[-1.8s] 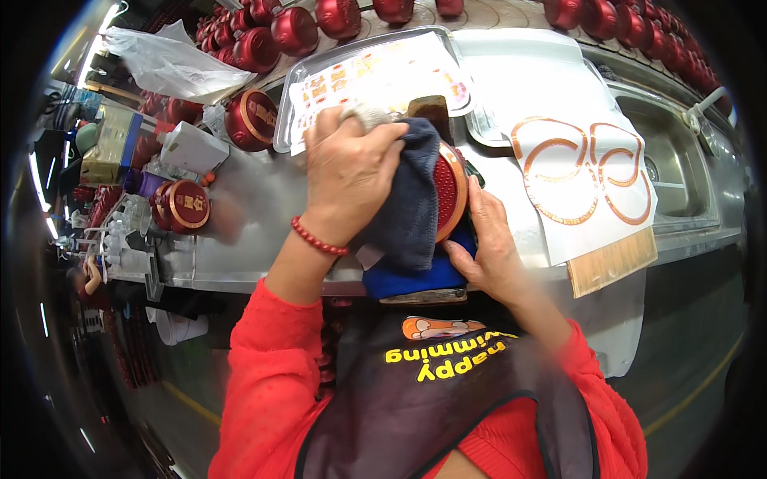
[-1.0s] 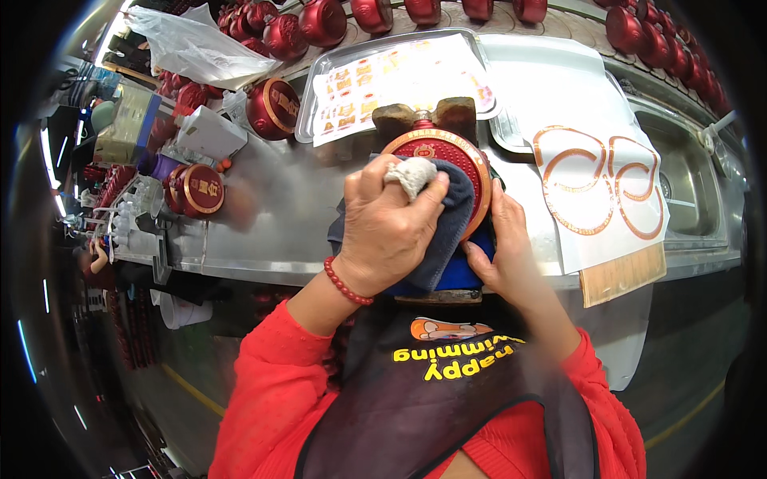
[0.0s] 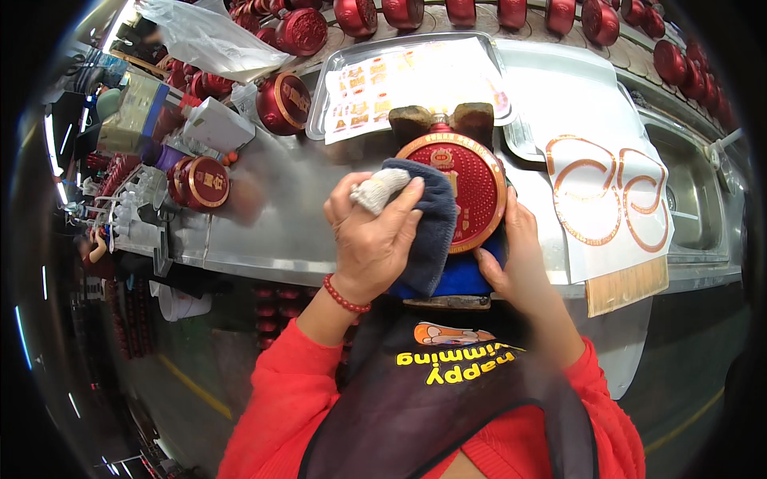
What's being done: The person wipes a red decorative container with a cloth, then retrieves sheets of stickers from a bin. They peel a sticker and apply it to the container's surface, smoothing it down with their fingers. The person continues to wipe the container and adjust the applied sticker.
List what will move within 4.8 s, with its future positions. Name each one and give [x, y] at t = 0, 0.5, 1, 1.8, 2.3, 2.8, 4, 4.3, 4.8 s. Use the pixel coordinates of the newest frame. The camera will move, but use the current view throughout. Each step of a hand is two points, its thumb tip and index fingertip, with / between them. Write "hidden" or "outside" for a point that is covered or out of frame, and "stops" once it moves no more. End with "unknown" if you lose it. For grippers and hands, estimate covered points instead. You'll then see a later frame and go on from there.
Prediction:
dark blue-grey cloth: [429, 228] [410, 203] [376, 223] [451, 202] [364, 228] [364, 228] [372, 224] [311, 201] [311, 201]
round red bottle with gold decals: [455, 192] [453, 192] [443, 185] [482, 199] [447, 188] [412, 226] hidden hidden hidden
left hand: [412, 214]/[417, 186] [392, 170]/[394, 149] [413, 270]/[417, 250] [448, 156]/[456, 134] [366, 156]/[371, 142] [402, 232]/[383, 178] [366, 254]/[352, 224] [303, 209]/[282, 184] [422, 161]/[444, 115]
right hand: [482, 252]/[510, 188] [482, 251]/[511, 188] [480, 243]/[510, 181] [480, 252]/[505, 191] [485, 247]/[510, 187] [512, 263]/[515, 206] outside outside [483, 99]/[455, 92]

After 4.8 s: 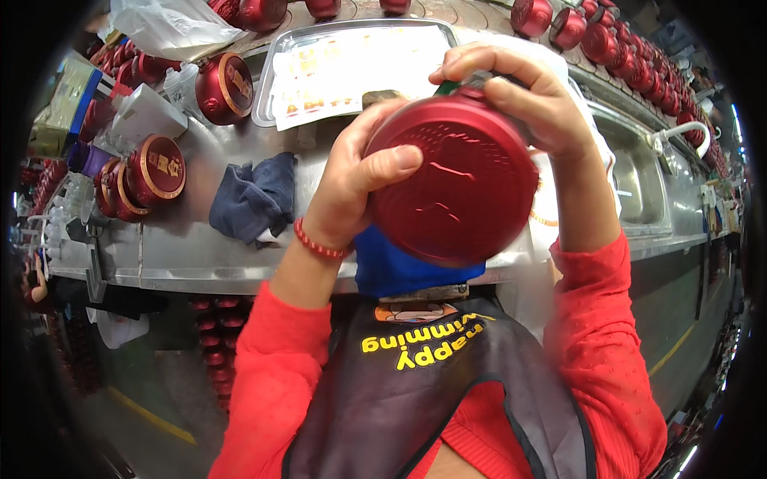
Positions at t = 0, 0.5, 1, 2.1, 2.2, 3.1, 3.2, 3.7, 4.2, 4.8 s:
plain round red bottle: [451, 177] [421, 179] [422, 177] [434, 155] stops
dark green scraper: [446, 87] [486, 179] [501, 228] [505, 222] [505, 222] hidden hidden hidden hidden hidden
stack of decal sheets: hidden hidden hidden hidden hidden [503, 164] [504, 164] [507, 166] [504, 184] [504, 184]
left hand: [421, 150]/[429, 102] [376, 148]/[379, 135] [377, 173]/[365, 143] [492, 328]/[500, 295] [504, 323]/[508, 318] [486, 178]/[474, 151] [488, 180]/[476, 151] [491, 183]/[481, 162] [487, 188]/[472, 160] [481, 188]/[467, 169]
right hand: [488, 91]/[449, 79] [602, 183]/[594, 164] [495, 240]/[513, 210] [495, 274]/[503, 261] [491, 259]/[493, 250] [504, 191]/[495, 186] [505, 191]/[494, 186] [511, 188]/[498, 190] [521, 192]/[512, 191] [524, 192]/[515, 190]

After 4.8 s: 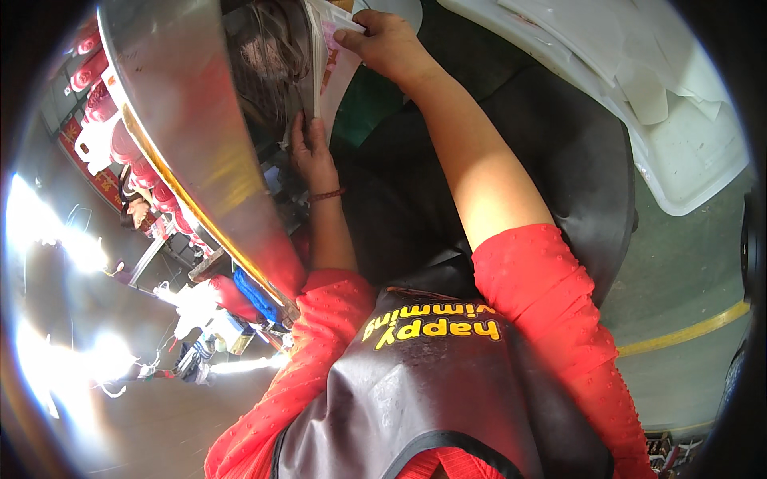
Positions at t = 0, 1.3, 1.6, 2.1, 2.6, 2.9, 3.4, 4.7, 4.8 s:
stack of decal sheets: [326, 57] [326, 80] [321, 82] [320, 79] [326, 64] [329, 63] [316, 68] [339, 124] [337, 121]
left hand: [313, 118]/[300, 112] [315, 144]/[304, 135] [306, 144]/[304, 137] [285, 147]/[286, 144] [322, 137]/[295, 128] [321, 132]/[300, 124] [290, 136]/[276, 134] [400, 181]/[370, 142] [386, 175]/[356, 137]
right hand: [332, 35]/[353, 20] [335, 32]/[350, 20] [335, 33]/[351, 22] [335, 36]/[352, 30] [330, 37]/[349, 23] [339, 34]/[355, 29] [341, 33]/[357, 32] [421, 126]/[421, 85] [419, 128]/[417, 84]

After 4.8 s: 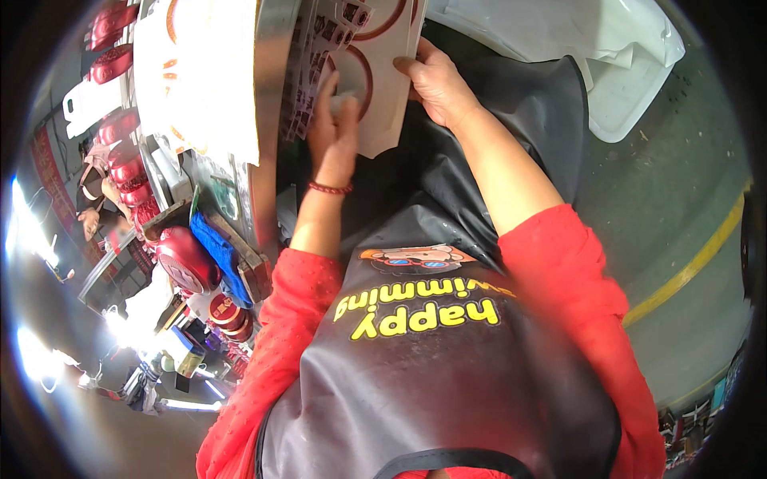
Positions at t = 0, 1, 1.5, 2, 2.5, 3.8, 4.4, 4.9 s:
stack of decal sheets: [324, 57] [315, 44] [331, 50] [323, 56] [300, 11] [300, 37] [308, 35] [315, 33]
white sheet of ring decals: [381, 84] [383, 64] [394, 88] [383, 83] [360, 73] [380, 65] [381, 68] [534, 98]
left hand: [358, 102]/[335, 76] [345, 92]/[326, 70] [365, 116]/[363, 98] [352, 97]/[342, 62] [292, 73]/[270, 64] [263, 116]/[256, 111] [246, 135]/[246, 129] [265, 93]/[280, 79]
right hand: [389, 57]/[386, 40] [372, 63]/[372, 53] [365, 55]/[362, 51] [380, 68]/[367, 53] [394, 74]/[381, 61] [428, 77]/[411, 61] [440, 77]/[416, 52] [649, 190]/[642, 174]

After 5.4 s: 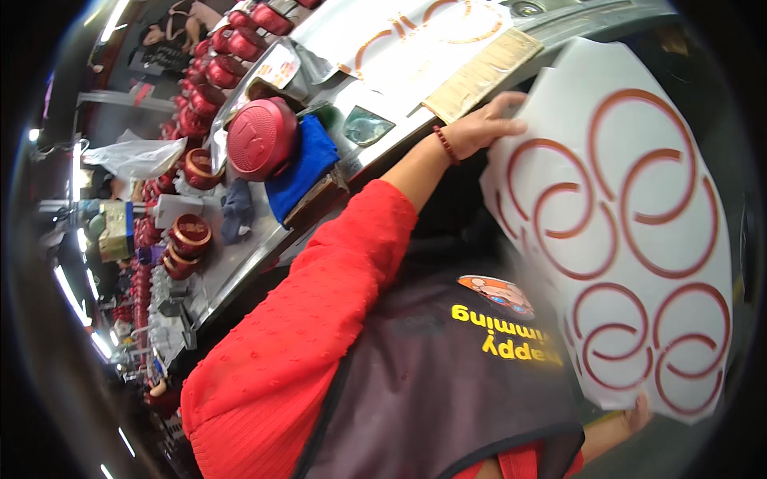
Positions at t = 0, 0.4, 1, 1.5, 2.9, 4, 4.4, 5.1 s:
white sheet of ring decals: [617, 234] [621, 232] [660, 233] [668, 334] [583, 377] [597, 43] [593, 38] [607, 39]
left hand: [528, 136]/[531, 115] [503, 164]/[514, 151] [569, 183]/[577, 171] [587, 395]/[630, 369] [508, 344]/[548, 306] [377, 269]/[390, 250] [370, 260]/[387, 239] [378, 264]/[397, 246]
right hand: [627, 370]/[635, 357] [633, 379]/[654, 364] [661, 362]/[668, 349] [629, 380]/[634, 363] [541, 435]/[579, 423] [618, 71]/[627, 78] [602, 68]/[603, 74] [611, 53]/[622, 78]

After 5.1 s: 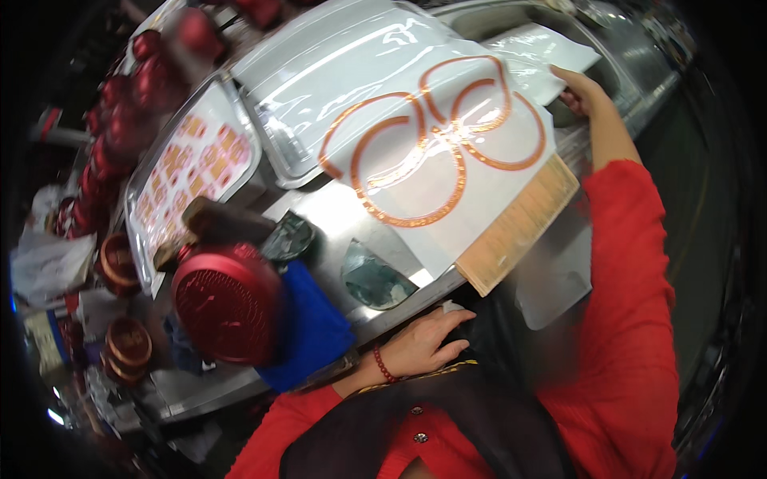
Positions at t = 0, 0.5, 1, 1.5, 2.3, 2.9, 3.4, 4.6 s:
stack of decal sheets: [500, 152] [500, 152] [500, 152] [500, 152] [500, 152] [448, 127] [461, 138] hidden
white sheet of ring decals: [542, 57] [536, 59] hidden hidden hidden hidden hidden [524, 56]
sheet of gold and pink character decals: [192, 174] [192, 174] [192, 174] [187, 172] hidden hidden hidden [213, 150]
left hand: [463, 346]/[470, 316] [448, 373]/[454, 356] [363, 424]/[375, 412] [328, 426]/[335, 411] [489, 225]/[485, 233] [413, 169]/[386, 159] [419, 175]/[401, 167] [418, 223]/[404, 218]
right hand: [548, 67]/[558, 85] [540, 54]/[556, 62] [168, 206]/[159, 192] [155, 199]/[160, 184] [575, 193]/[566, 192] [478, 150]/[463, 161] [492, 159]/[483, 168] [470, 159]/[465, 154]

